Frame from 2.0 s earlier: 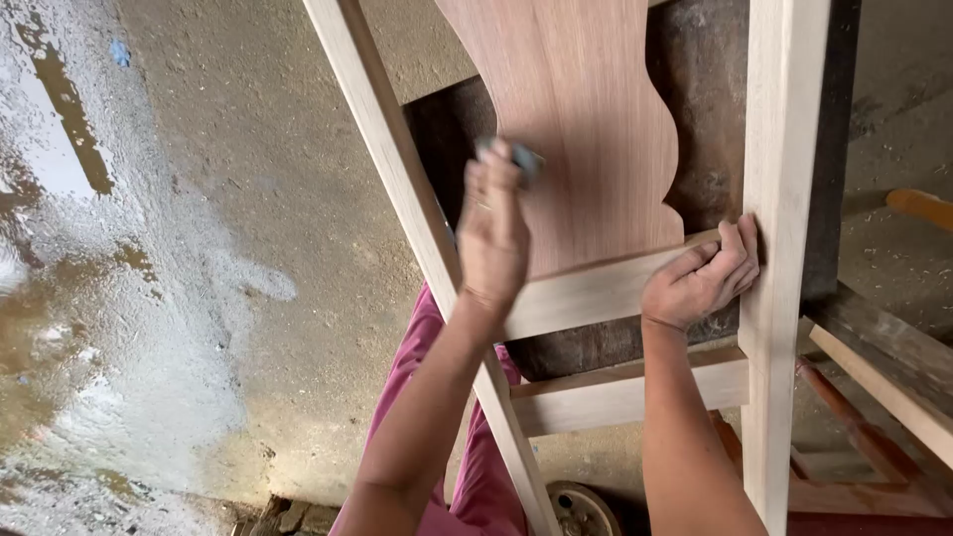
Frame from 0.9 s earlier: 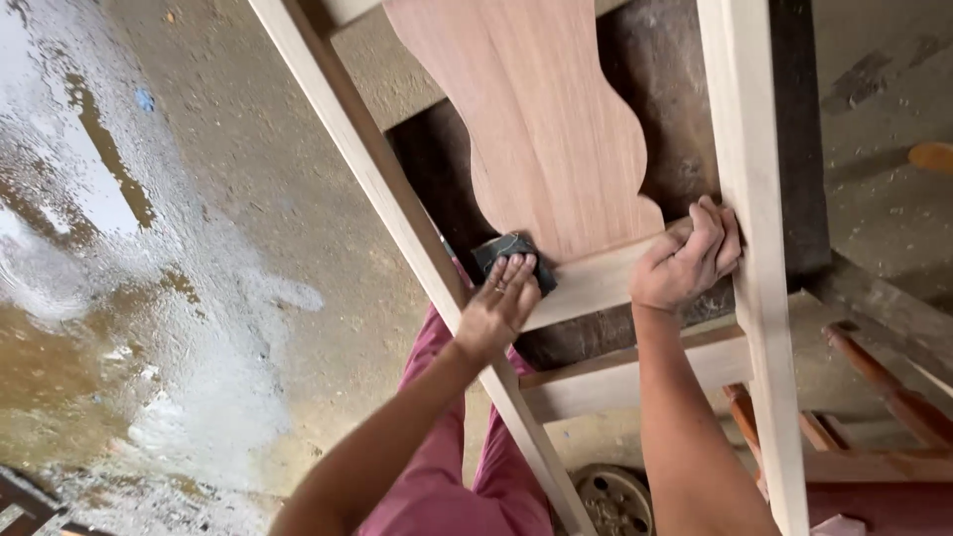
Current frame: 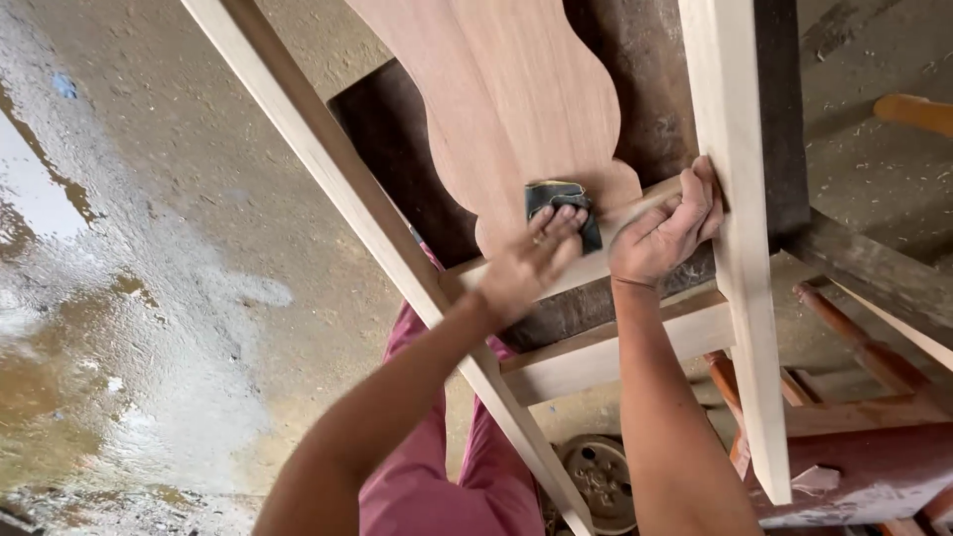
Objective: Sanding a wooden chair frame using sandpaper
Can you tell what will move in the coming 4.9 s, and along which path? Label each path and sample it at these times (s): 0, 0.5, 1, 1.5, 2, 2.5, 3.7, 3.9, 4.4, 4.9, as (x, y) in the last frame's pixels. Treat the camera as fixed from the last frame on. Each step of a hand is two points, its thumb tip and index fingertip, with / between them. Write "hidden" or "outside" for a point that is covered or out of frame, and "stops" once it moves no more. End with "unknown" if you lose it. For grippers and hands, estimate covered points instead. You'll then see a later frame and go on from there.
folded dark sandpaper: (561, 213) (599, 177) (619, 175) (544, 291) (559, 311) (499, 249) (557, 246) (612, 228) (513, 236) (524, 239)
left hand: (555, 238)/(573, 222) (474, 29)/outside (616, 213)/(633, 205) (536, 335)/(549, 315) (530, 310)/(537, 331) (481, 262)/(489, 249) (534, 263)/(564, 230) (574, 246)/(598, 220) (526, 242)/(522, 222) (492, 226)/(509, 236)
right hand: (676, 208)/(681, 173) (682, 205)/(677, 164) (645, 189)/(689, 167) (575, 298)/(574, 272) (581, 307)/(579, 318) (652, 262)/(658, 261) (702, 127)/(753, 141) (701, 127)/(755, 146) stops

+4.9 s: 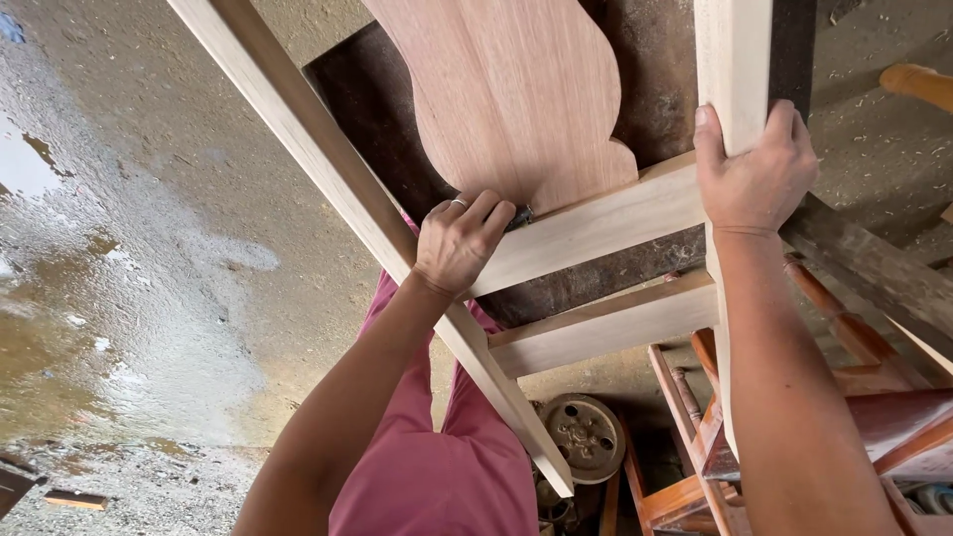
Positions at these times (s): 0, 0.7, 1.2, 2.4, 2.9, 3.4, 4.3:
folded dark sandpaper: (514, 217) (514, 218) (536, 210) (603, 181) (651, 161) (638, 170) (636, 163)
left hand: (481, 203)/(498, 214) (499, 206)/(519, 209) (521, 200)/(532, 206) (560, 176)/(580, 177) (611, 169)/(625, 170) (623, 157)/(619, 172) (628, 158)/(620, 163)

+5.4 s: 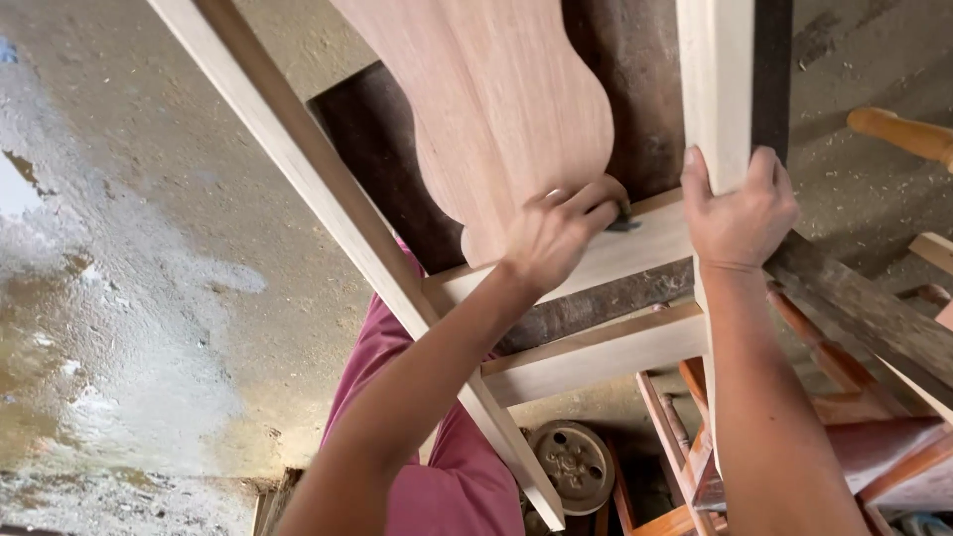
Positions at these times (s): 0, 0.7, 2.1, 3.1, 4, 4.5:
folded dark sandpaper: (616, 220) (475, 264) (467, 239) (454, 227) outside outside
left hand: (582, 214)/(599, 215) (451, 261)/(467, 259) (456, 250)/(474, 263) (460, 244)/(456, 229) outside outside

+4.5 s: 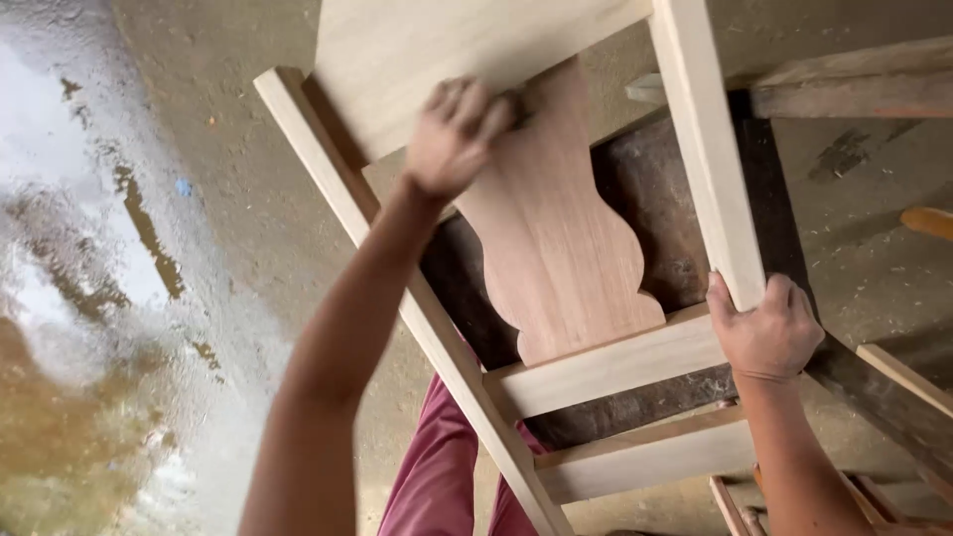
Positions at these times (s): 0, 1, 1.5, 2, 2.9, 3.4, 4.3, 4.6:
folded dark sandpaper: (508, 110) (498, 97) (390, 160) (444, 152) (454, 140) (455, 136) (583, 83) (426, 151)
left hand: (505, 110)/(506, 93) (479, 89)/(490, 82) (383, 156)/(380, 158) (453, 162)/(457, 130) (462, 179)/(471, 128) (443, 180)/(467, 118) (585, 109)/(599, 56) (435, 178)/(435, 137)

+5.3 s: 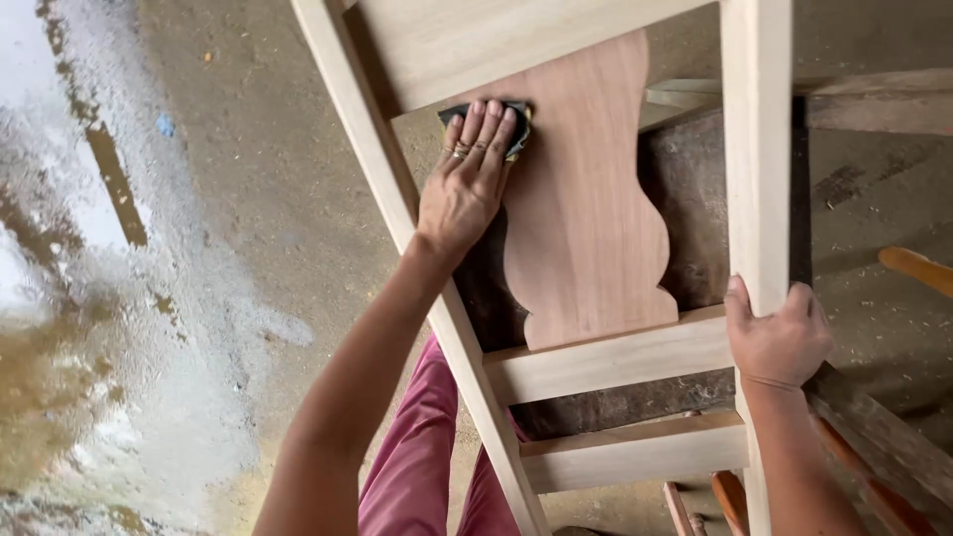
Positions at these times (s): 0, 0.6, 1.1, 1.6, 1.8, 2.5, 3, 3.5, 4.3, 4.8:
folded dark sandpaper: (490, 128) (570, 106) (554, 102) (558, 118) (644, 76) (470, 116) (462, 119) (463, 115) (497, 118) (520, 200)
left hand: (511, 150)/(517, 113) (578, 146)/(599, 95) (552, 138)/(580, 94) (534, 162)/(585, 95) (620, 113)/(668, 64) (460, 157)/(484, 90) (463, 173)/(454, 109) (469, 179)/(451, 113) (489, 150)/(506, 94) (516, 217)/(529, 168)

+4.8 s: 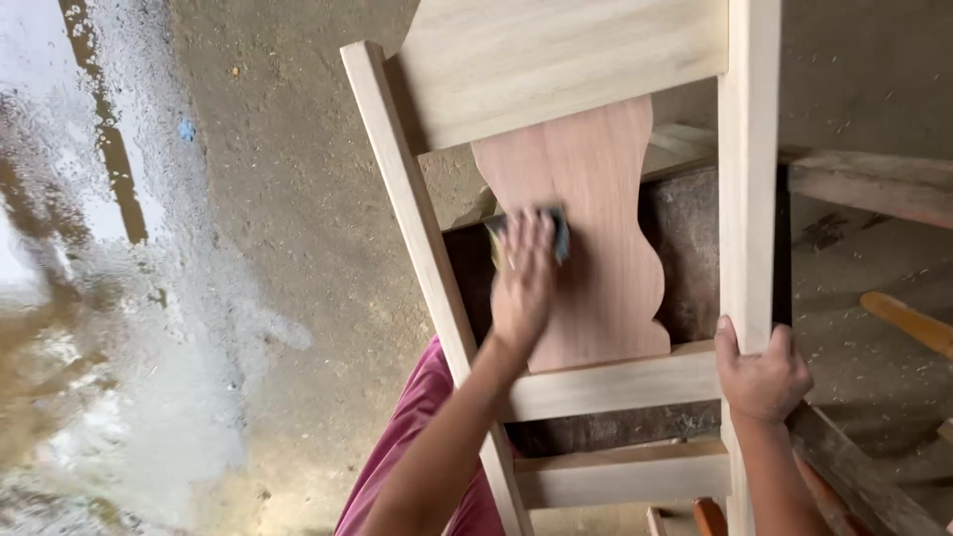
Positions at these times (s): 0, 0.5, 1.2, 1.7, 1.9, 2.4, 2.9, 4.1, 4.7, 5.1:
folded dark sandpaper: (529, 237) (551, 282) (508, 170) (559, 173) (565, 223) (560, 174) (565, 163) (603, 215) (592, 173) (595, 212)
left hand: (524, 251)/(539, 210) (539, 298)/(569, 264) (499, 215)/(520, 170) (555, 218)/(573, 155) (553, 249)/(574, 206) (553, 219)/(573, 164) (553, 221)/(574, 157) (555, 294)/(515, 262) stops
right hand: (724, 324)/(763, 353) (726, 323)/(760, 352) (724, 321)/(761, 350) (724, 321)/(761, 350) (724, 321)/(761, 350) (725, 322)/(762, 354) (729, 320)/(767, 344) (582, 184)/(598, 206) (578, 155)/(590, 175) (584, 188)/(591, 201)

